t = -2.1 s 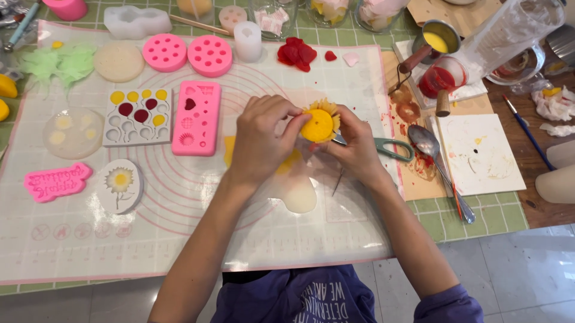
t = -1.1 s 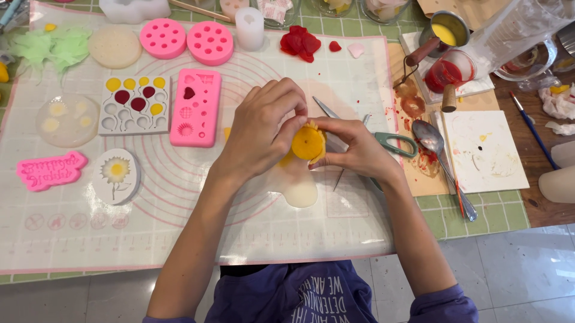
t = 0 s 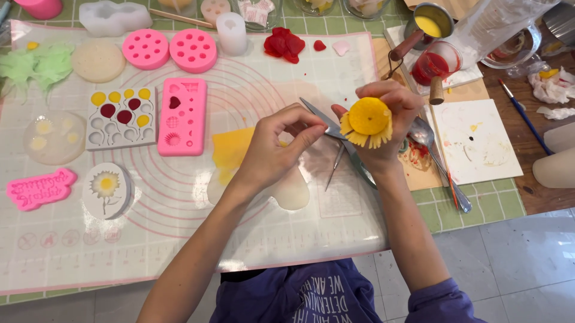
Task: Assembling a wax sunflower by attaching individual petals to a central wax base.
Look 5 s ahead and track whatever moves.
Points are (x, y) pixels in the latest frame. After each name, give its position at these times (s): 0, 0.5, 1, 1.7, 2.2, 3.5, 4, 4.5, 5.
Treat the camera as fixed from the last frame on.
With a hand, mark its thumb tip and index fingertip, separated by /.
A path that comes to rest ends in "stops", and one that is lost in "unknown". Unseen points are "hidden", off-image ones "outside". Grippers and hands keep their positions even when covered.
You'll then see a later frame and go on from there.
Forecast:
yellow wax sunflower: (368, 120) (352, 123) (350, 124) (380, 104) (437, 142) (427, 156) (444, 162) (441, 164) (443, 167)
left hand: (324, 139)/(324, 131) (320, 130)/(320, 128) (316, 130)/(318, 122) (322, 100)/(315, 102) (417, 112)/(419, 107) (416, 97)/(397, 103) (431, 144)/(434, 138) (427, 145)/(422, 140) (418, 151)/(424, 145)
right hand: (332, 111)/(385, 100) (322, 110)/(351, 98) (322, 109)/(351, 98) (358, 115)/(399, 78) (403, 140)/(448, 120) (397, 160)/(432, 137) (413, 163)/(443, 143) (403, 167)/(442, 144) (405, 167)/(435, 145)

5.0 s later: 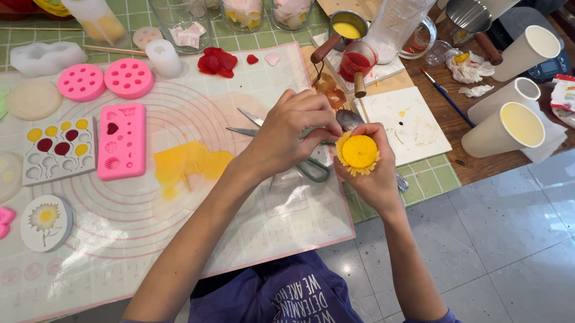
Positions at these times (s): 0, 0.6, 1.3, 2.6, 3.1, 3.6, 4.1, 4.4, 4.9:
yellow wax sunflower: (358, 153) (350, 154) (350, 153) (364, 155) (358, 158) (349, 158) (341, 159) (345, 154) (329, 149)
left hand: (331, 141)/(333, 134) (331, 140)/(327, 132) (333, 136)/(326, 132) (343, 149)/(345, 136) (349, 145)/(349, 139) (343, 142)/(340, 138) (332, 139)/(328, 133) (335, 134)/(329, 129) (313, 150)/(308, 137)
right hand: (333, 159)/(353, 135) (330, 162)/(349, 137) (328, 159)/(349, 133) (336, 159)/(366, 134) (333, 159)/(356, 136) (332, 161)/(350, 136) (330, 163)/(342, 139) (319, 163)/(344, 134) (309, 157)/(330, 126)

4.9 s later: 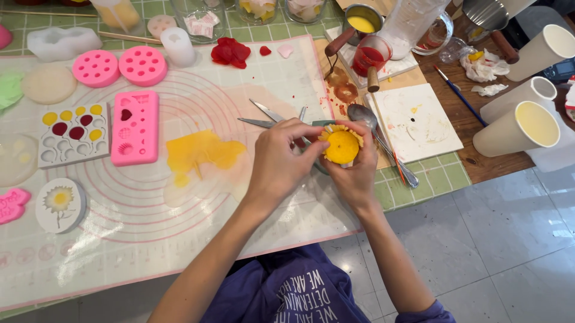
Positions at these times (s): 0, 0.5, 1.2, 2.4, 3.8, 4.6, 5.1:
yellow wax sunflower: (341, 145) (345, 131) (314, 107) (294, 119) (286, 128) stops
left hand: (326, 145)/(322, 132) (330, 151)/(324, 109) (294, 110)/(288, 95) (281, 107)/(276, 98) (268, 112)/(265, 105) (270, 119)/(265, 113) (269, 115)/(265, 111)
right hand: (320, 152)/(344, 122) (320, 133)/(349, 108) (294, 111)/(320, 83) (272, 133)/(285, 104) (268, 140)/(279, 115) stops

